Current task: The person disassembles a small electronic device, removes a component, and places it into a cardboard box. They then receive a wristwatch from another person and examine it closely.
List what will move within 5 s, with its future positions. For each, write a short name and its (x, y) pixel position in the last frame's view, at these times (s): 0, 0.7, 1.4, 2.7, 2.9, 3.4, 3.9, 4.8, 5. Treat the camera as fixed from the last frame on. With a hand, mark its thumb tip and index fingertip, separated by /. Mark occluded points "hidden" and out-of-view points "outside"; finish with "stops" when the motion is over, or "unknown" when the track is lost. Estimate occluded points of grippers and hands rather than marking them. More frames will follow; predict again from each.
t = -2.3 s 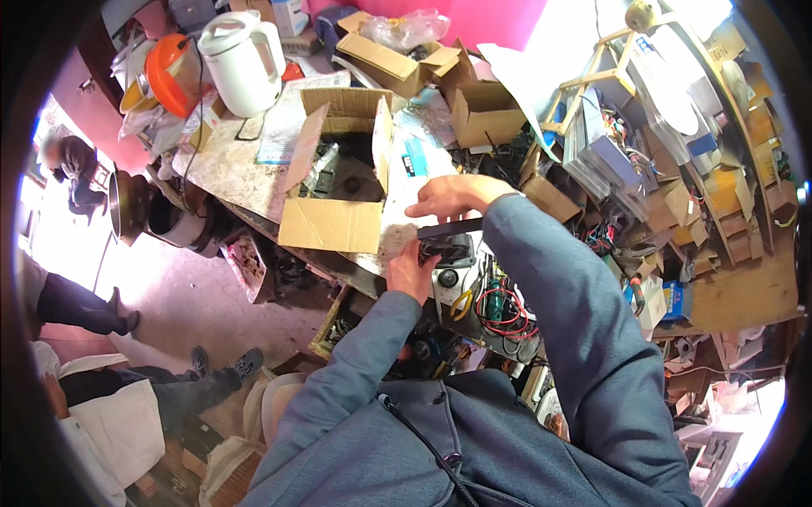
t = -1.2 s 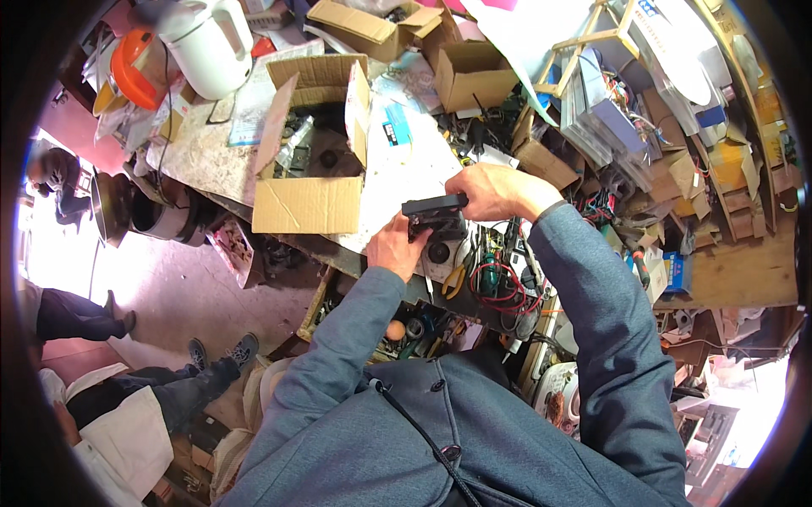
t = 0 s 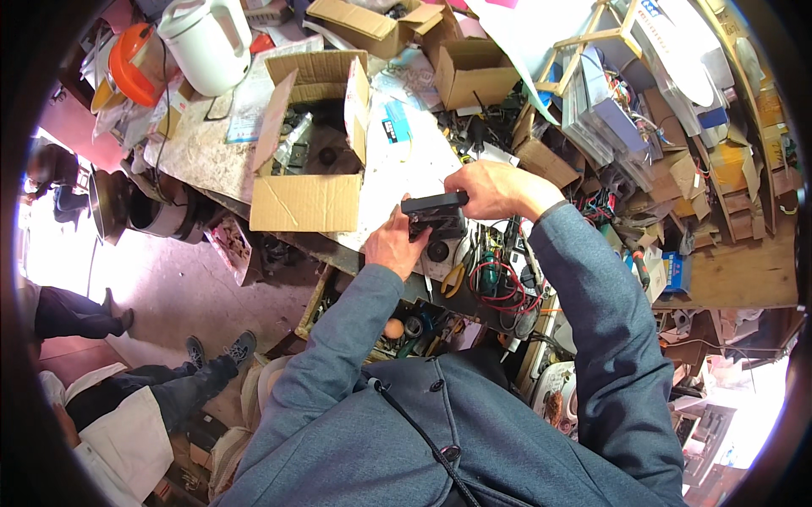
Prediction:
silver metal wristwatch: hidden hidden hidden (410, 228) (410, 228) (420, 228) (426, 234) (412, 231) (414, 228)
left hand: (426, 232)/(405, 195) (425, 234)/(404, 196) (422, 240)/(408, 209) (394, 251)/(382, 227) (387, 255)/(376, 235) (402, 263)/(404, 242) (400, 266)/(405, 252) (416, 240)/(407, 224) (416, 239)/(407, 223)
right hand: (468, 206)/(461, 199) (466, 210)/(451, 197) (476, 223)/(424, 201) (456, 229)/(424, 199) (457, 224)/(431, 202) (482, 234)/(446, 205) (476, 232)/(444, 200) (469, 210)/(440, 204) (474, 207)/(439, 203)

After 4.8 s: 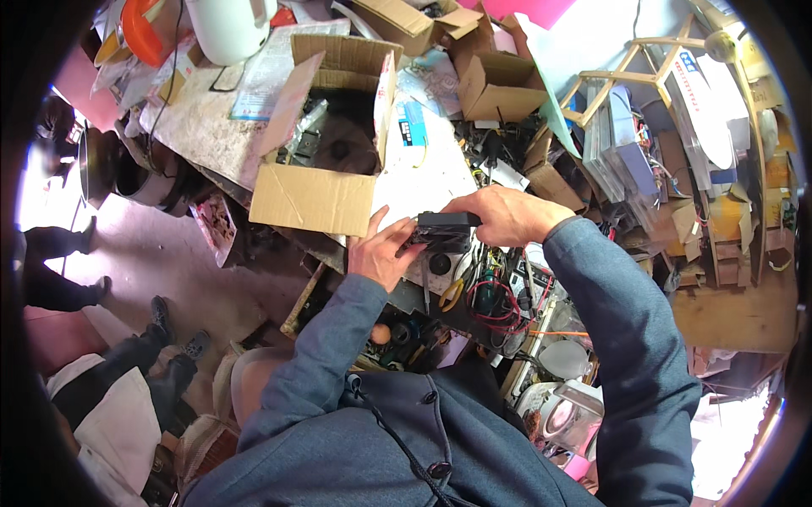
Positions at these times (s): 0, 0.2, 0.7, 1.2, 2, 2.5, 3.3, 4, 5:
silver metal wristwatch: (415, 237) (418, 235) (416, 238) (407, 229) (392, 212) (382, 242) (401, 299) (380, 321) (244, 328)
left hand: (418, 248)/(411, 230) (418, 247)/(412, 229) (422, 251)/(410, 229) (414, 233)/(404, 214) (380, 222)/(374, 211) (364, 245)/(360, 230) (381, 307)/(372, 274) (366, 313)/(363, 291) (246, 284)/(237, 287)
right hand: (482, 228)/(452, 216) (488, 225)/(451, 215) (484, 228)/(454, 216) (484, 220)/(464, 206) (474, 224)/(459, 200) (407, 262)/(399, 231) (400, 298)/(416, 274) (404, 313)/(414, 304) (365, 347)/(348, 337)

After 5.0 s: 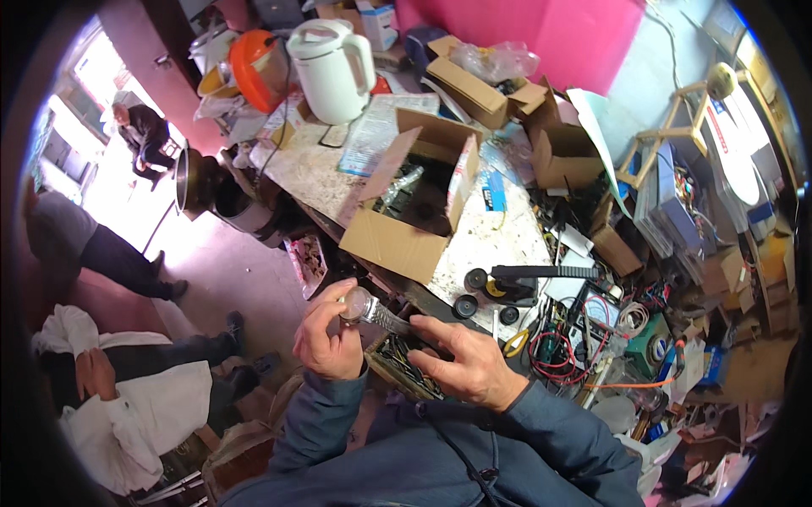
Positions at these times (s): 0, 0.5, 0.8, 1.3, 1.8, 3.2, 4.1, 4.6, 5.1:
silver metal wristwatch: (363, 307) (255, 276) (178, 277) (160, 282) (158, 288) (90, 301) stops
round black press die: (509, 314) (509, 314) (509, 314) (509, 314) (509, 314) hidden (508, 318) (426, 305) (349, 289)
round black press die: (466, 305) (466, 305) (466, 305) (470, 303) hidden hidden hidden hidden (346, 304)
left hand: (349, 300)/(345, 298) (250, 268)/(239, 267) (168, 273)/(168, 263) (138, 282)/(142, 264) (138, 287)/(142, 274) (394, 354)/(384, 330) (386, 355)/(380, 329) (386, 353)/(382, 331) (358, 299)/(342, 283)
right hand: (434, 366)/(422, 354) (436, 374)/(425, 366) (447, 379)/(446, 372) (473, 322)/(470, 302) (459, 288)/(466, 274) (420, 289)/(413, 277) (517, 333)/(513, 314) (431, 300)/(431, 279) (525, 285)/(540, 262)

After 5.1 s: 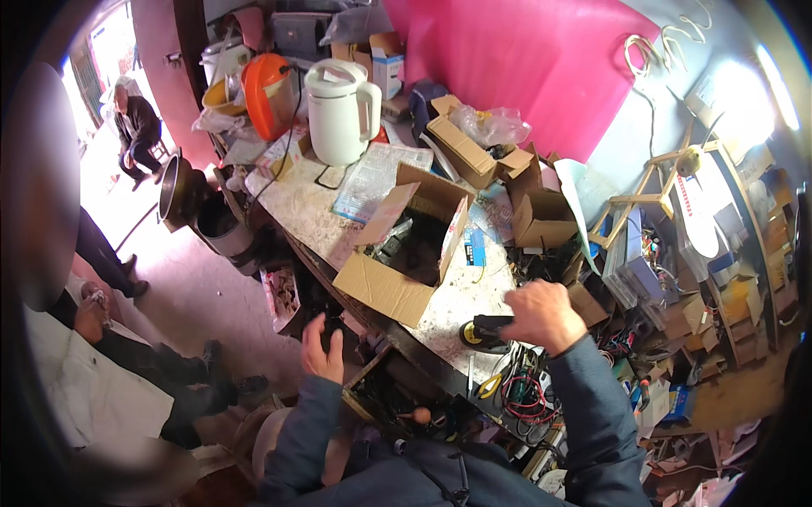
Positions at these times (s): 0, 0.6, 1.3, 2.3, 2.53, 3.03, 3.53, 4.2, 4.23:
black lever watch press: (490, 331) (511, 333) (427, 278) (455, 287) stops
cardboard box with red-printed tape: (406, 247) (409, 253) (429, 305) (435, 298) (434, 301) (434, 298) (438, 303) (442, 294) (443, 294)
left hand: (340, 336)/(325, 319) (370, 241)/(357, 258) (384, 294)/(375, 305) (393, 293)/(386, 304) (394, 294)/(388, 297) (394, 293)/(385, 306) (407, 328)/(403, 297) (374, 327)/(381, 315) (375, 329)/(384, 317)
right hand: (502, 331)/(516, 311) (547, 342)/(559, 326) (438, 251)/(449, 244) (472, 255)/(474, 253) (480, 262)/(484, 262) (470, 281)/(470, 282) (503, 263)/(504, 240) (439, 364)/(458, 325) (439, 365)/(460, 324)

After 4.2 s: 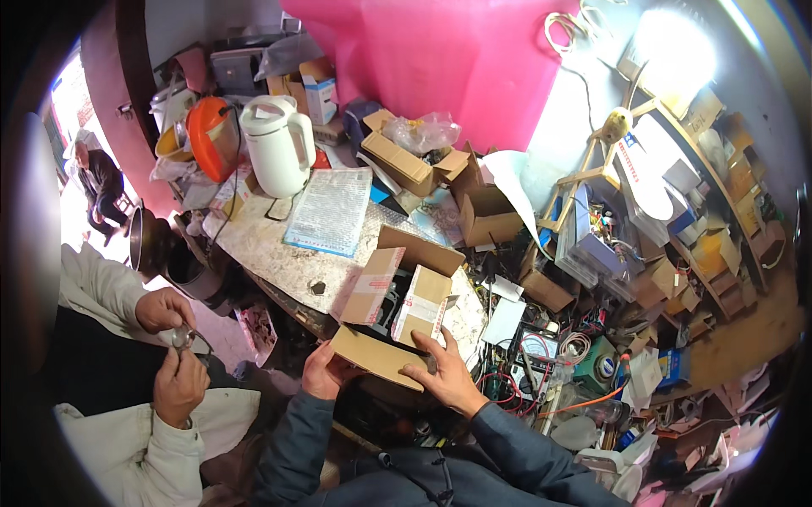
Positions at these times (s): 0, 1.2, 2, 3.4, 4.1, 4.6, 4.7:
cardboard box with red-printed tape: (396, 307) (400, 298) (394, 299) (394, 312) (392, 304) (455, 308) (490, 327)
left hand: (335, 351)/(344, 338) (350, 319)/(343, 300) (332, 300)/(328, 298) (356, 355)/(346, 311) (347, 324)/(356, 310) (365, 349)/(377, 341) (392, 372)/(405, 358)
right hand: (404, 376)/(418, 333) (448, 316)/(444, 252) (444, 308)/(475, 256) (424, 313)/(438, 277) (407, 353)/(422, 335) (504, 356)/(506, 328) (557, 368)/(552, 340)

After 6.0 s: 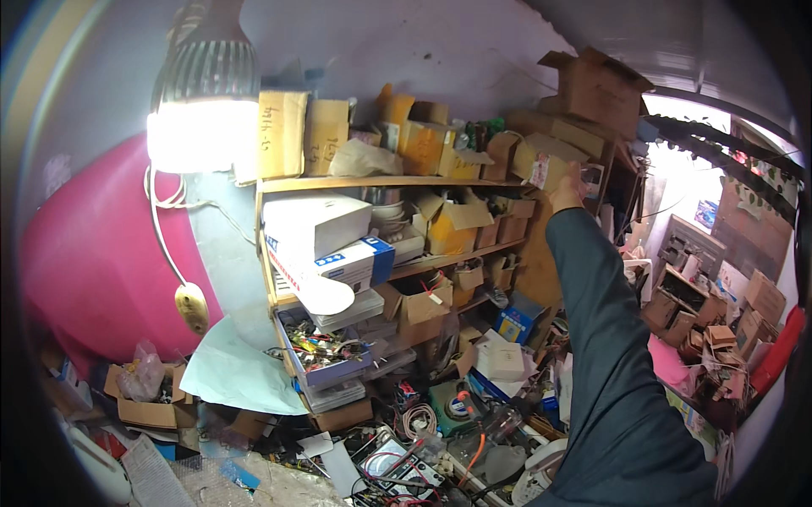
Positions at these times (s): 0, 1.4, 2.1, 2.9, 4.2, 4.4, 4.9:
left hand: outside/(419, 506) outside unknown
right hand: (575, 158)/(570, 170) outside outside outside unknown

